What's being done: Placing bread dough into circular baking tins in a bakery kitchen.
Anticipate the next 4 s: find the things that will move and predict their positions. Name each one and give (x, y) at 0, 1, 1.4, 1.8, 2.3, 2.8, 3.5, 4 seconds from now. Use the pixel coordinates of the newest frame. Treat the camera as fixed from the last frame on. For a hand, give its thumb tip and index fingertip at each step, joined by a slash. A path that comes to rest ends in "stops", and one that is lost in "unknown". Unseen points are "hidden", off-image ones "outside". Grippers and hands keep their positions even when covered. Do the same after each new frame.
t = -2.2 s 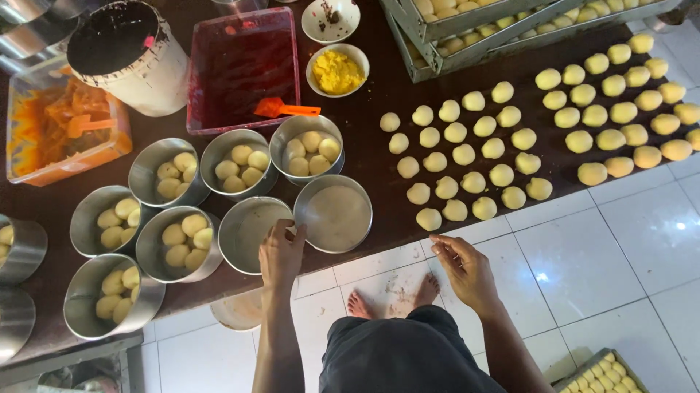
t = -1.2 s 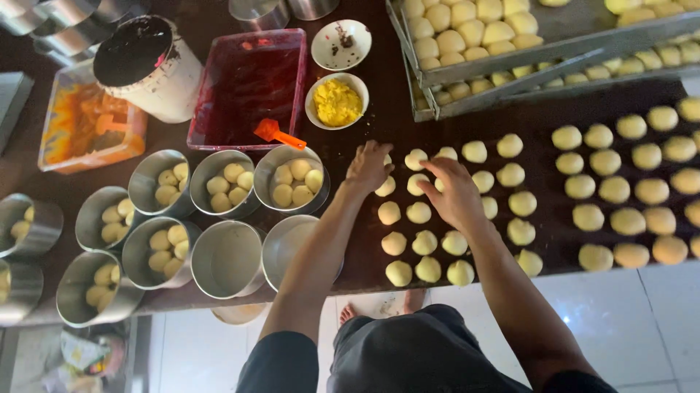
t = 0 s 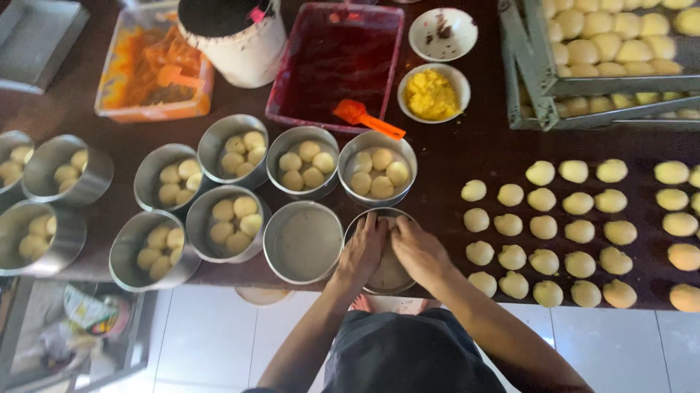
pale dough ball: (540, 172) (537, 176) (497, 194) (451, 215) (382, 246) (384, 241) hidden hidden
pale dough ball: (573, 170) (576, 175) (482, 214) (452, 230) (417, 249) (417, 249) hidden hidden
pale dough ball: (611, 170) (611, 170) (611, 170) (611, 170) (567, 180) (518, 191) hidden hidden
left hand: (382, 239)/(383, 228) (529, 179)/(542, 159) (406, 235)/(408, 212) (377, 251)/(379, 227) (382, 250)/(381, 233) (370, 244)/(375, 229) (384, 250)/(382, 239) (495, 205)/(499, 178)
right hand: (399, 244)/(397, 234) (571, 181)/(571, 165) (479, 227)/(481, 196) (400, 268)/(396, 259) (575, 185)/(592, 165) (514, 197)/(521, 166) (438, 240)/(445, 224) (514, 205)/(520, 186)

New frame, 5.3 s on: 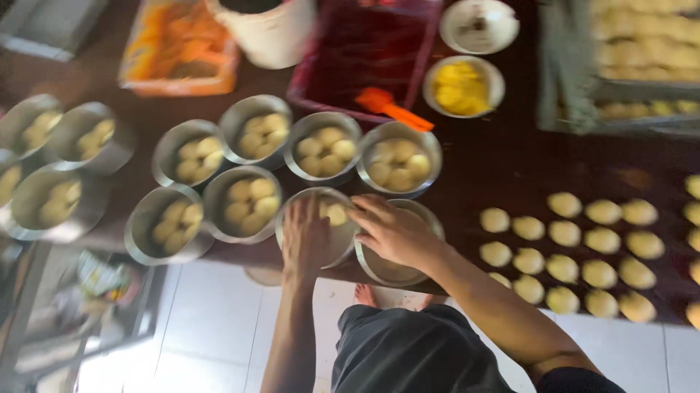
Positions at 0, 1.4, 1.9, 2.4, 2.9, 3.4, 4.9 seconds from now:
pale dough ball: (564, 204) (306, 234) (312, 232) (318, 230) (318, 230) hidden hidden
pale dough ball: (603, 211) (332, 239) (338, 236) (344, 234) (344, 234) hidden hidden
pale dough ball: (639, 212) (639, 212) (639, 212) (640, 203) (574, 180) (319, 243) hidden
left hand: (327, 221)/(315, 192) (313, 238)/(304, 215) (346, 230)/(334, 200) (564, 222)/(566, 199) (464, 222)/(461, 204) (243, 276)/(229, 271) (186, 197)/(189, 176)
right hand: (356, 240)/(349, 211) (332, 248)/(326, 223) (412, 230)/(412, 207) (636, 213)/(659, 195) (562, 189)/(573, 163) (318, 254)/(314, 228) (342, 170)/(342, 154)

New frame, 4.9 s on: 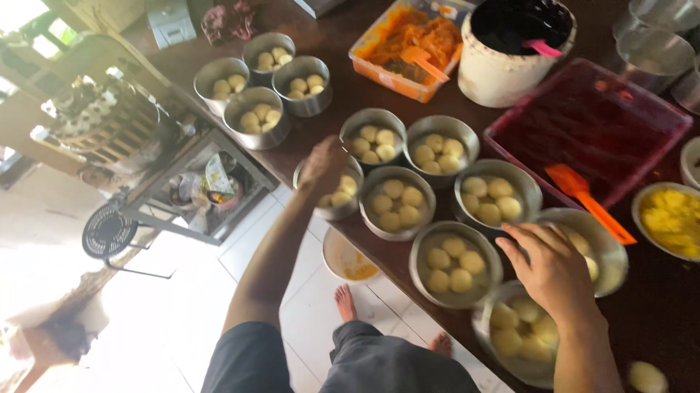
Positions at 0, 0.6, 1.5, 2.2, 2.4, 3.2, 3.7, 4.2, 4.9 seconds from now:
round metal baking tin: (373, 138) (387, 126) (317, 72) (259, 48) (246, 49) (246, 49) (246, 49) (246, 49) hidden
round metal baking tin: (329, 188) (348, 176) (286, 132) (237, 91) (223, 93) (223, 93) (223, 93) (223, 93) hidden
round metal baking tin: (441, 147) (450, 140) (368, 70) (294, 30) (295, 42) (295, 42) (295, 42) hidden hidden
round metal baking tin: (396, 202) (412, 203) (344, 144) (285, 91) (280, 95) (280, 95) (280, 95) hidden hidden
round metal baking tin: (495, 196) (495, 196) (495, 196) (495, 196) (495, 196) (490, 212) (439, 144) (232, 11) (201, 16)
round metal baking tin: (455, 265) (455, 265) (455, 265) (455, 265) (455, 265) (460, 287) (401, 218) (277, 86) (258, 79)
round metal baking tin: (582, 249) (582, 249) (582, 249) (582, 249) (582, 249) (570, 260) (518, 203) outside outside
round metal baking tin: (523, 332) (523, 332) (523, 332) (523, 332) (523, 332) (533, 338) (479, 275) (346, 63) (304, 42)
left hand: (335, 165)/(347, 150) (374, 155)/(377, 151) (298, 105)/(307, 99) (248, 63)/(253, 42) (288, 66)/(293, 52) (458, 250)/(476, 243) (419, 178)/(428, 177) (253, 52)/(257, 44) (236, 40)/(225, 29)
right hand: (503, 238)/(511, 224) (428, 178)/(437, 167) (358, 115)/(363, 110) (302, 73)/(305, 55) (349, 108)/(357, 92) (543, 303)/(550, 289) (494, 246)/(504, 239) (344, 32)/(340, 30) (303, 21)/(290, 17)

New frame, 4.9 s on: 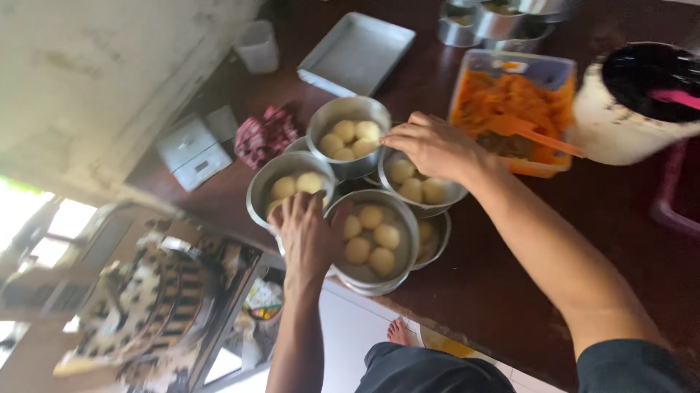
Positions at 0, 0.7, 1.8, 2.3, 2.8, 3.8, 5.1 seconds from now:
round metal baking tin: (290, 188) (327, 230) hidden hidden hidden hidden hidden
round metal baking tin: (372, 237) (381, 265) hidden hidden hidden hidden hidden
round metal baking tin: (350, 133) (389, 161) hidden hidden hidden hidden hidden
round metal baking tin: (421, 175) (510, 208) stops
left hand: (348, 208)/(322, 192) outside outside outside outside outside outside
right hand: (411, 148)/(388, 145) outside unknown

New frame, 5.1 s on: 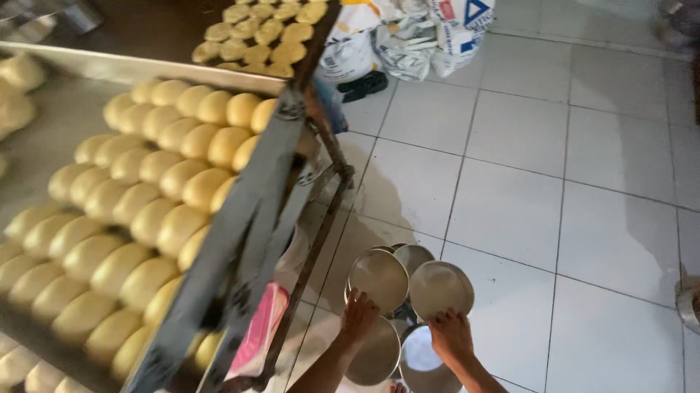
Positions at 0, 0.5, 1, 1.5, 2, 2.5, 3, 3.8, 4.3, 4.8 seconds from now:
round metal baking tin: (378, 281) (300, 389) outside outside outside outside outside stops
round metal baking tin: (369, 349) outside outside outside outside outside outside stops
round metal baking tin: (441, 290) (408, 358) outside outside outside outside outside stops
round metal baking tin: (431, 360) outside outside outside outside outside outside stops
left hand: (369, 314)/(371, 313) outside outside outside outside outside outside outside outside outside
right hand: (435, 329)/(433, 324) outside outside outside outside outside outside outside outside outside

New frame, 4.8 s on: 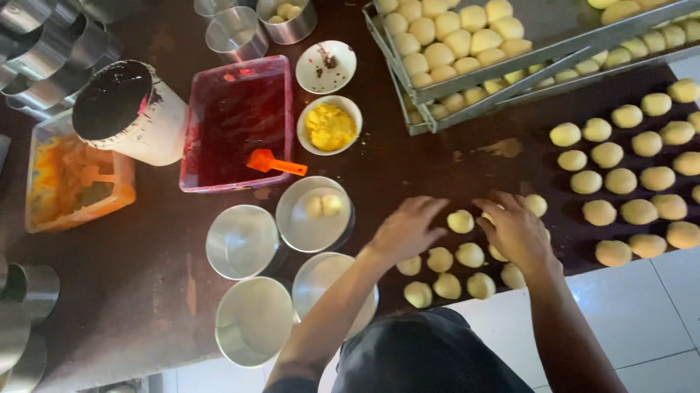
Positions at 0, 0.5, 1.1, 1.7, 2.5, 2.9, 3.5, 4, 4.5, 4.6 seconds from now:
pale dough ball: (460, 222) (382, 209) (347, 212) (317, 214) (317, 214) (317, 214) (317, 214) (317, 214) (317, 214) hidden
pale dough ball: (471, 211) (443, 206) (394, 210) (347, 214) (347, 214) (347, 214) (347, 214) hidden hidden hidden
pale dough ball: (534, 205) (534, 205) (534, 205) (544, 201) (325, 225) (326, 224) (326, 223) hidden hidden hidden
pale dough ball: (409, 263) (409, 263) (409, 263) (409, 263) (409, 263) (409, 263) (380, 239) (319, 231) (261, 224) (250, 222)
pale dough ball: (440, 259) (440, 259) (440, 259) (440, 259) (440, 259) (440, 259) (429, 234) (354, 227) (282, 220) (268, 219)
left hand: (441, 233)/(442, 197) (387, 217)/(383, 200) (311, 223)/(308, 200) (474, 237)/(473, 206) (313, 213)/(312, 213) (374, 226)/(371, 212) (374, 242)/(372, 225) (247, 228)/(242, 209) (276, 226)/(262, 197) (320, 223)/(307, 193)
right hand: (472, 220)/(468, 201) (440, 222)/(432, 190) (333, 226)/(327, 219) (536, 212)/(543, 183) (333, 227)/(322, 211) (417, 222)/(416, 214) (432, 245)/(425, 215) (258, 222)/(253, 219) (331, 226)/(321, 217) (400, 218)/(391, 211)

